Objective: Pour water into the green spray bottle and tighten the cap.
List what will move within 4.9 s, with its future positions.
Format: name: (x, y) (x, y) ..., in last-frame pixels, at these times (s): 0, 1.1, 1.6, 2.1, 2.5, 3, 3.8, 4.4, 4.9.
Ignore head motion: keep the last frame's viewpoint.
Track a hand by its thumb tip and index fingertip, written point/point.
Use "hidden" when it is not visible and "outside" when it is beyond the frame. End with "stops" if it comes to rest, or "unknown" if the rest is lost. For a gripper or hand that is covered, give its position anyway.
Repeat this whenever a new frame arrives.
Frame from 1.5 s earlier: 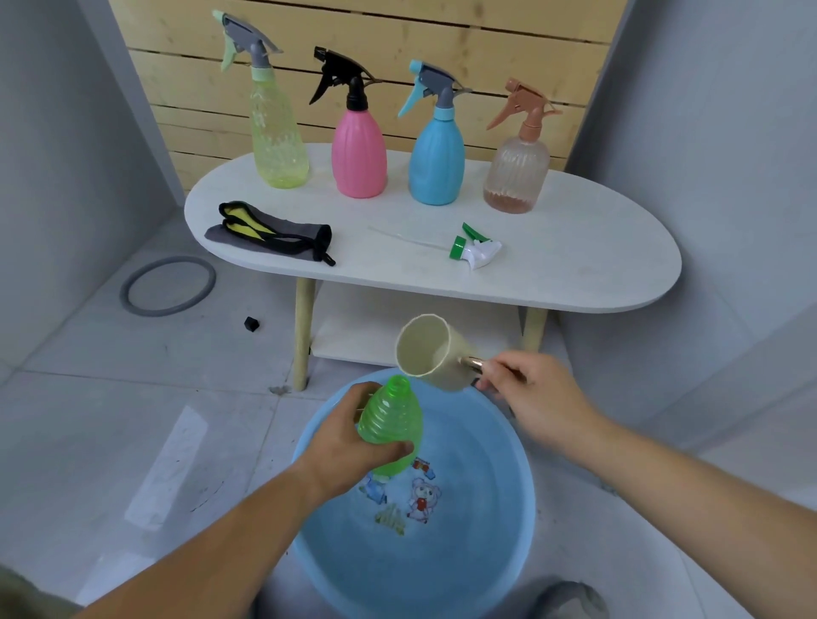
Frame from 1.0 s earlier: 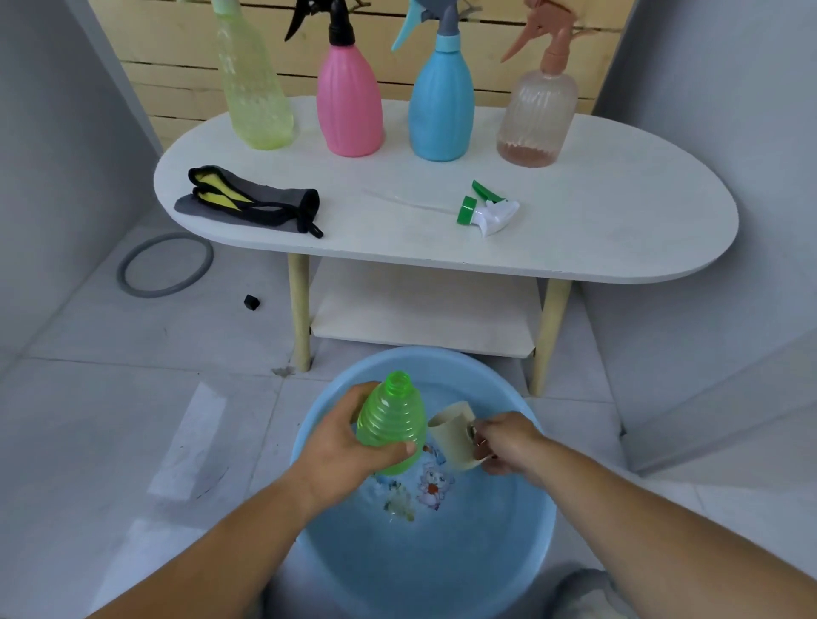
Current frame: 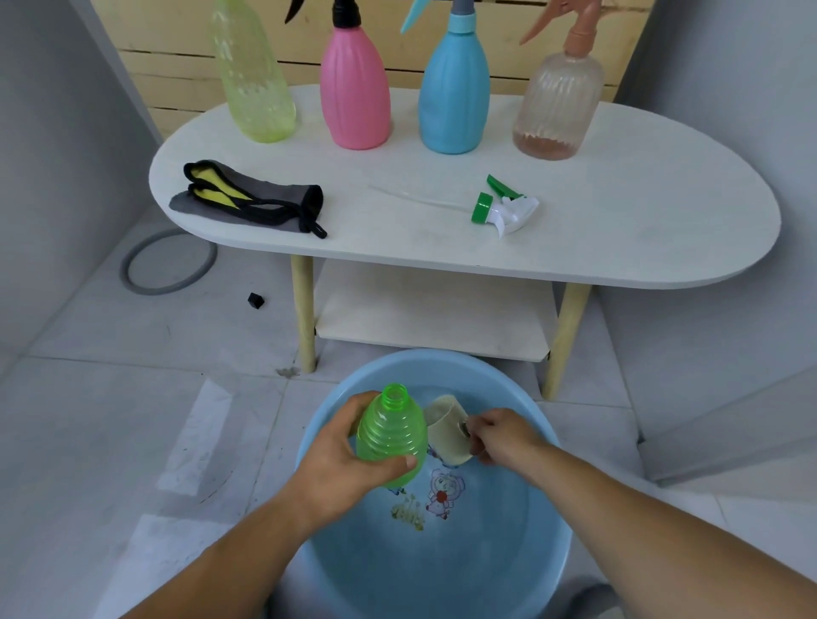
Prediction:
green ribbed bottle: (392, 435) (412, 431) (409, 428) (413, 430) (413, 432) (411, 430) (406, 430) (407, 433) (405, 367)
cream mug with metal ring handle: (448, 430) (471, 463) (470, 455) (502, 428) (498, 439) (491, 441) (518, 416) (497, 393) (684, 450)
left hand: (414, 464)/(394, 404) (440, 472)/(412, 385) (436, 465)/(410, 388) (439, 469)/(413, 389) (439, 467)/(411, 389) (438, 463)/(412, 389) (434, 463)/(406, 393) (436, 467)/(408, 391) (425, 403)/(406, 328)
right hand: (472, 419)/(470, 438) (572, 372)/(559, 398) (563, 364)/(557, 394) (570, 355)/(561, 374) (566, 363)/(555, 380) (562, 359)/(554, 382) (512, 409)/(515, 422) (511, 424)/(535, 429) (652, 295)/(632, 327)

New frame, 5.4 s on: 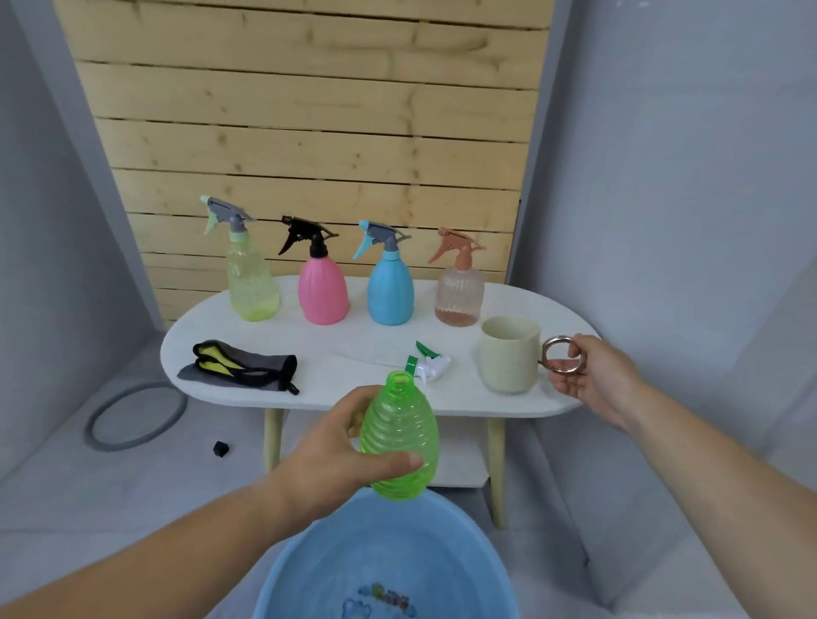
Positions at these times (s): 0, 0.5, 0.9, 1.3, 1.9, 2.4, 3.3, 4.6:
green ribbed bottle: (400, 437) (411, 415) (389, 419) (371, 425) (361, 414) (370, 415) (382, 423) (391, 424)
white and green spray head: (429, 365) (429, 365) (429, 365) (421, 363) (474, 272) (486, 249) (401, 309) (390, 327)
left hand: (419, 466)/(406, 403) (426, 445)/(418, 383) (409, 447)/(399, 388) (390, 452)/(377, 391) (379, 437)/(366, 388) (388, 435)/(373, 388) (402, 440)/(388, 393) (405, 435)/(401, 393)
right hand: (571, 345)/(572, 356) (579, 335)/(565, 347) (458, 315)/(458, 329) (403, 369)/(416, 359) (464, 277)/(452, 267) (485, 262)/(461, 259) (397, 340)/(379, 299) (400, 358)/(371, 302)

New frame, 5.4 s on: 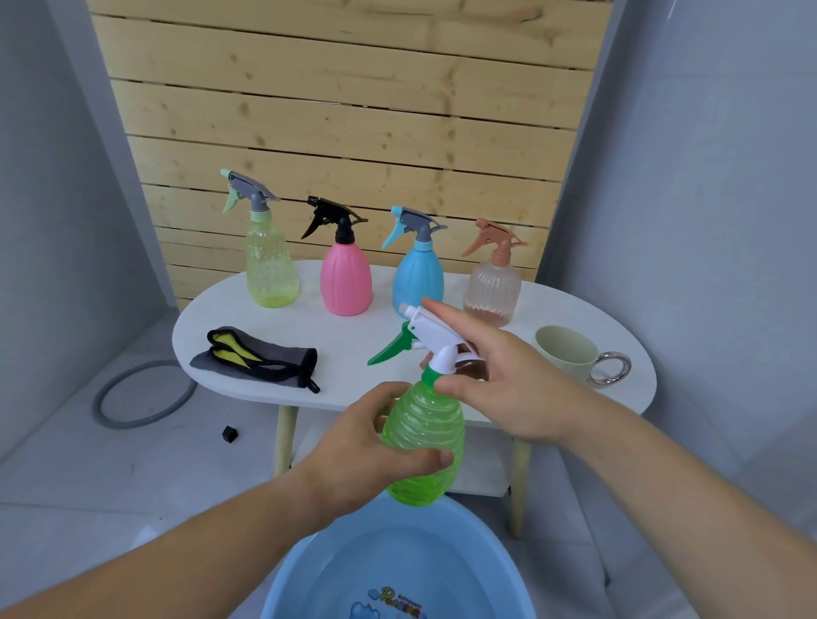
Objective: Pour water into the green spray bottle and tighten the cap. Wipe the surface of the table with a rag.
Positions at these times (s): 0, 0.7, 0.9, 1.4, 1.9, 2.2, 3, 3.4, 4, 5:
green ribbed bottle: (424, 439) (427, 437) (427, 436) (427, 434) (450, 396) (506, 305) (574, 296) stops
white and green spray head: (435, 337) (434, 335) (436, 334) (438, 332) (473, 298) (541, 207) (584, 239) stops
left hand: (448, 459)/(433, 400) (449, 453)/(431, 398) (451, 452)/(431, 398) (456, 448)/(433, 396) (485, 411)/(454, 360) (511, 313)/(502, 278) (582, 290)/(574, 280) (576, 293)/(569, 281) (576, 287)/(562, 295) (202, 362)/(217, 345)
right hand: (432, 380)/(417, 299) (425, 378)/(413, 302) (422, 375)/(421, 300) (431, 381)/(429, 299) (453, 342)/(457, 348) (528, 242)/(517, 255) (584, 260)/(579, 251) (581, 264)/(576, 263) (590, 260)/(609, 262) (223, 377)/(219, 369)

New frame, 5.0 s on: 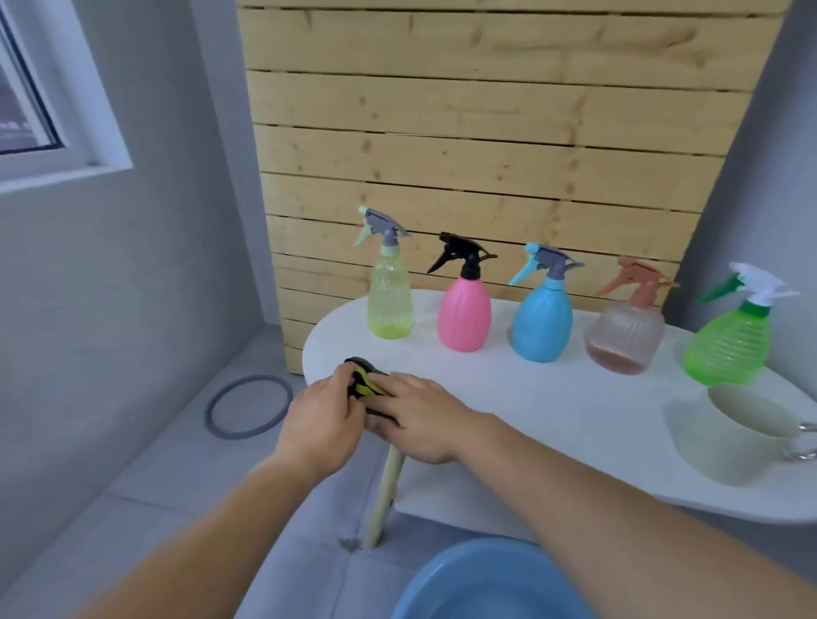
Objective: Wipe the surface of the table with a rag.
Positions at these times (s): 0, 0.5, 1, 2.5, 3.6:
gray and yellow rag: (368, 384) (567, 400) (568, 397) (461, 373) (387, 403)
left hand: (347, 398)/(357, 380) (438, 415)/(435, 393) (449, 429)/(440, 416) (338, 396)/(331, 368) (363, 395)/(356, 382)
right hand: (366, 415)/(356, 404) (578, 440)/(583, 429) (598, 451)/(565, 410) (483, 396)/(453, 366) (426, 419)/(407, 383)

